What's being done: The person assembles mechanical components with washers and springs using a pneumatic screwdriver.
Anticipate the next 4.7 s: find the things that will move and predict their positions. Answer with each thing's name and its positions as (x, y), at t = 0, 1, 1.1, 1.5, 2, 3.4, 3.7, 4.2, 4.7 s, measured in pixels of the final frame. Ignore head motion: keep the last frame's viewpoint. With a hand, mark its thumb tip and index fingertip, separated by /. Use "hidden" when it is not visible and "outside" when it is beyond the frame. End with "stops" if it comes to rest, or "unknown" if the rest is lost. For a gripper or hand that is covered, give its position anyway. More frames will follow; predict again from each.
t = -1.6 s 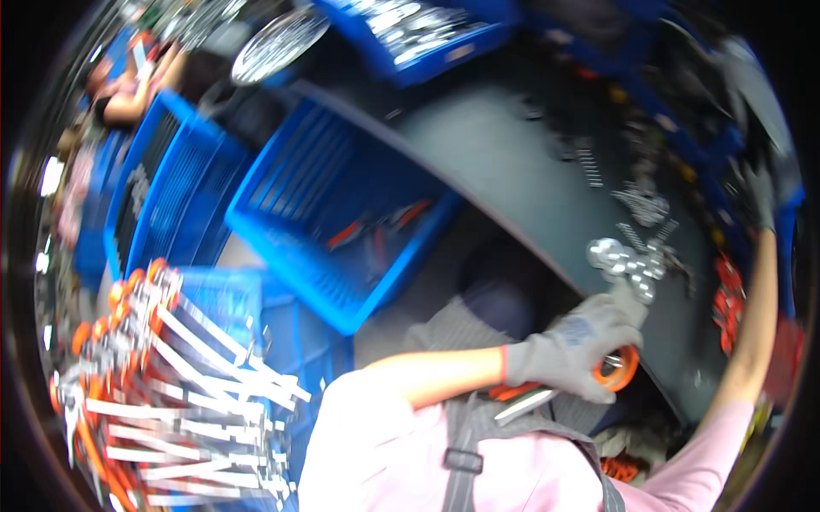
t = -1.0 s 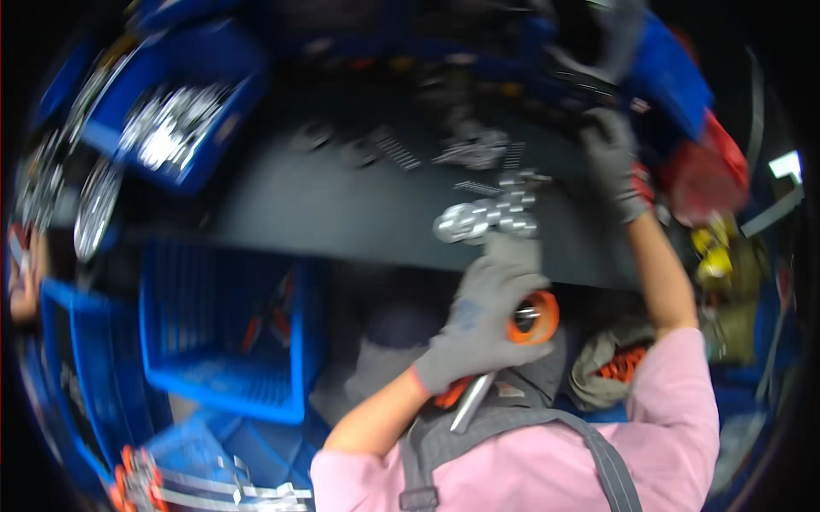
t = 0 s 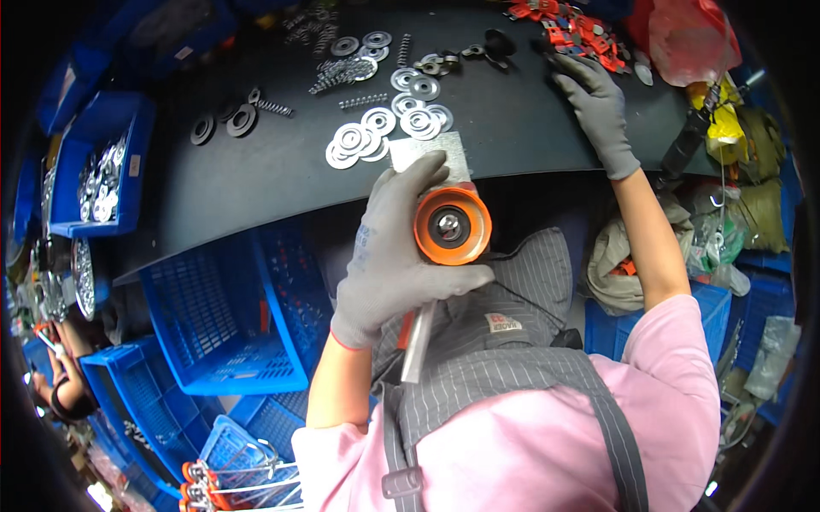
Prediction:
black plastic disc: (559, 64) (447, 221) (445, 222) (438, 226) (453, 223) stops
black pneumatic screwdriver: (685, 143) (685, 143) (685, 143) (685, 143) (685, 143) (669, 228) (632, 215) (542, 256) (575, 141)
left hand: (477, 273)/(436, 168) (479, 259)/(450, 182) (477, 260)/(448, 183) (476, 266)/(448, 186) (477, 275)/(440, 188) (481, 258)/(452, 190) stops
right hand: (562, 82)/(558, 56) (475, 252)/(444, 223) (474, 258)/(443, 226) (460, 275)/(442, 239) (472, 281)/(463, 248) (660, 250)/(632, 52) (619, 244)/(602, 21) (441, 294)/(406, 86) (446, 204)/(411, 72)

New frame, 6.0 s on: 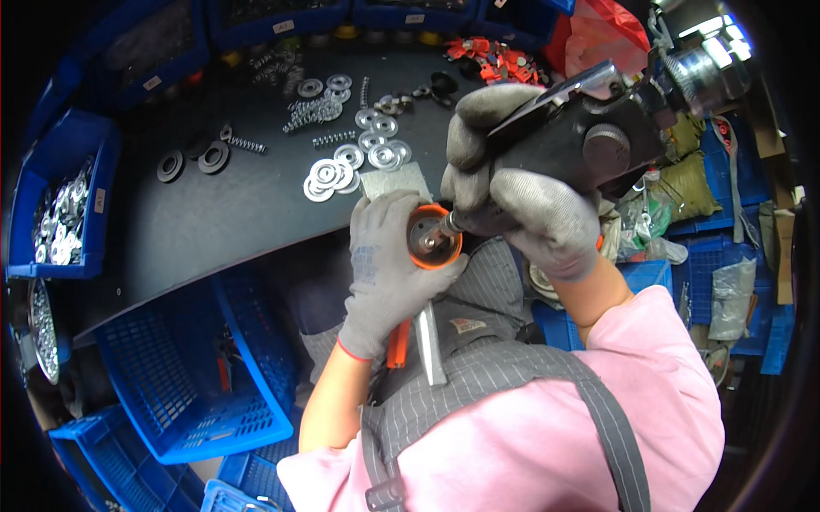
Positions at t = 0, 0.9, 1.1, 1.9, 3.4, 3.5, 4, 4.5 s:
black pneumatic screwdriver: (564, 154) (570, 167) (560, 160) (603, 182) hidden hidden hidden hidden
right hand: (481, 193)/(462, 111) (487, 200)/(470, 137) (472, 207)/(456, 124) (574, 187)/(583, 178) outside outside (378, 496)/(373, 506) (371, 479)/(365, 487)

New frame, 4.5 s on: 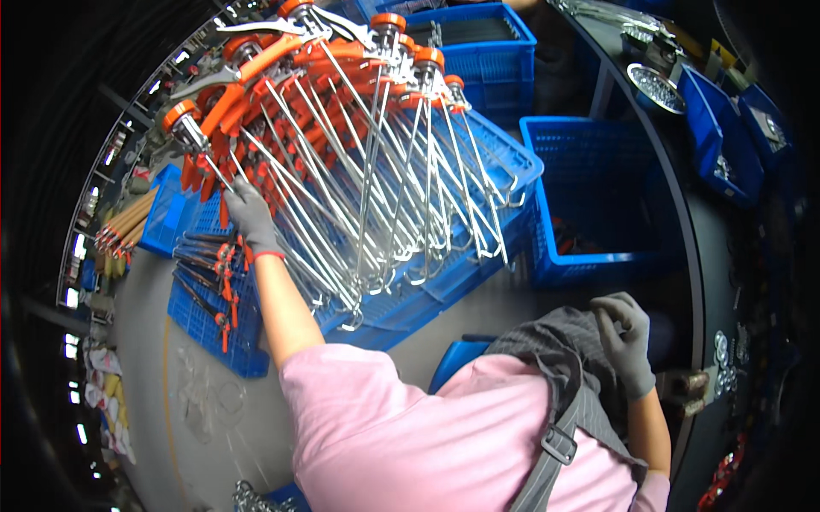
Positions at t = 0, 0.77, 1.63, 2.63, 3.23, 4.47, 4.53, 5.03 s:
caulking gun with orange cup: (199, 147) (513, 99) hidden hidden hidden hidden hidden hidden
metal caulking gun body with orange grip: hidden hidden (602, 280) (696, 217) (757, 277) (788, 341) stops
left hand: (244, 177)/(247, 187) (644, 164)/(650, 141) (588, 282)/(584, 279) (696, 206)/(703, 217) (757, 282)/(757, 276) (779, 360)/(791, 339) stops
right hand: (604, 315)/(599, 306) (702, 397)/(709, 385) (702, 461)/(710, 465) (719, 435)/(725, 432) (758, 337)/(761, 325) (772, 375)/(769, 369) (771, 373)/(768, 368) (771, 380)/(770, 382)

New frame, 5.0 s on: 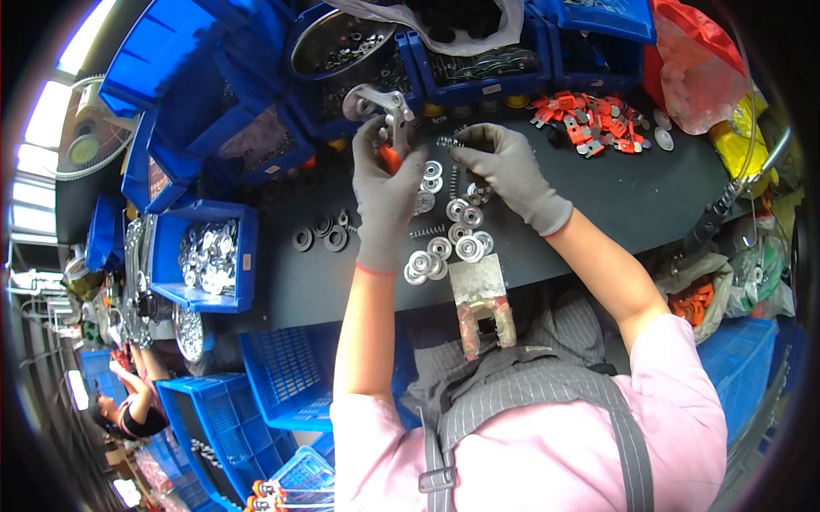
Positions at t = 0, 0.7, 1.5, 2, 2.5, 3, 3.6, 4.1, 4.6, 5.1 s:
metal caulking gun body with orange grip: (389, 134) (393, 132) (478, 139) (527, 153) (517, 170) (498, 188) (408, 219) (353, 236) (375, 256) (513, 243)
short coil spring: (447, 142) (446, 131) (506, 147) hidden hidden hidden hidden hidden hidden hidden
orange and metal release tab: hidden hidden hidden (611, 120) (565, 200) (514, 200) (398, 189) (345, 226) (353, 255) (502, 256)
left hand: (421, 145)/(384, 122) (418, 138)/(398, 130) (497, 156)/(483, 133) (535, 148)/(529, 141) (534, 180)/(522, 165) (496, 188)/(497, 168) (404, 225)/(423, 171) (359, 263)/(381, 207) (348, 291)/(387, 226) (522, 305)/(518, 239)
right hand: (455, 150)/(458, 140) (454, 145)/(461, 142) (530, 147)/(527, 144) (598, 119)/(613, 119) (568, 221)/(574, 198) (522, 258)/(522, 218) (463, 220)/(424, 195) (497, 203)/(491, 193) (505, 204)/(507, 185) (558, 231)/(555, 209)

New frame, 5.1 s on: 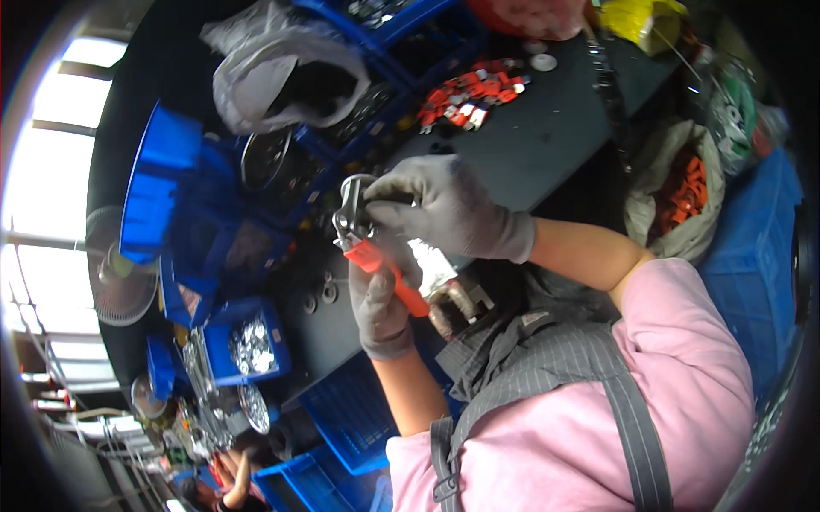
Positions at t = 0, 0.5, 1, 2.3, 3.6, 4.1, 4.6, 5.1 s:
metal caulking gun body with orange grip: (365, 243) (478, 219) (438, 267) (318, 289) (303, 306) (347, 378) (463, 317) (448, 327)
orange and metal release tab: (361, 255) (477, 245) (445, 292) (332, 272) (335, 281) (390, 352) hidden hidden
hooked steel rod: hidden (717, 51) (665, 47) (392, 265) (366, 296) (436, 313) hidden hidden
left hand: (378, 277)/(383, 238) (499, 270)/(464, 207) (472, 306)/(446, 240) (340, 280)/(321, 263) (348, 297)/(307, 282) (427, 407)/(361, 370) (494, 349)/(488, 329) (385, 283)/(378, 265)
right hand: (372, 222)/(370, 209) (572, 131)/(573, 114) (703, 83)/(701, 82) (480, 241)/(420, 241) (431, 264)/(403, 255) (466, 290)/(456, 281) (501, 321)/(500, 310) (674, 184)/(681, 182)

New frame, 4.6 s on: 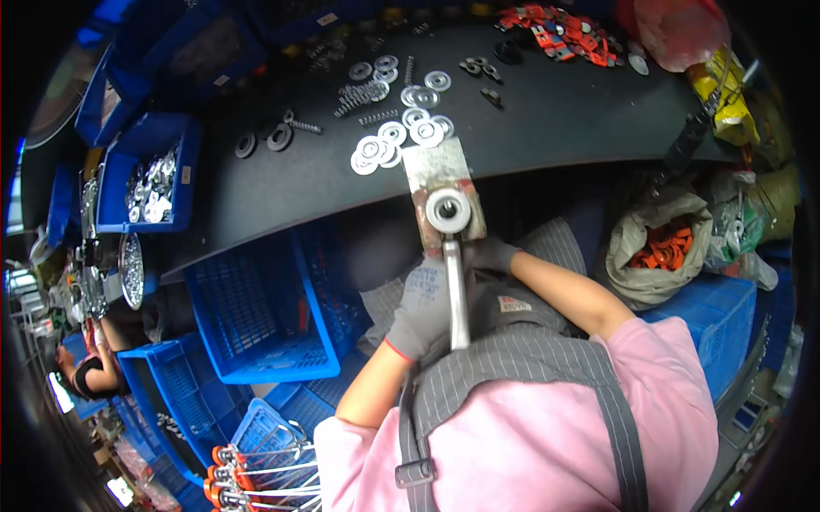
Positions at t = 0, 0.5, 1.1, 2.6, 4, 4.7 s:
black plastic disc: (520, 37) (520, 37) hidden hidden (532, 43) (531, 98)
dark round washer: (278, 137) (278, 137) (278, 137) (449, 216) (445, 209) (446, 206)
orange ring cup: hidden hidden hidden (678, 229) (445, 209) (452, 204)
left hand: (471, 286)/(473, 258) (382, 135)/(387, 109) (428, 226)/(439, 198) (437, 217)/(434, 187) (471, 237)/(444, 177) (479, 239)/(445, 171)
right hand: (459, 257)/(459, 246) (668, 235)/(673, 237) (634, 243)/(640, 246) (690, 232)/(695, 231) (532, 50)/(532, 33) (524, 104)/(516, 85)

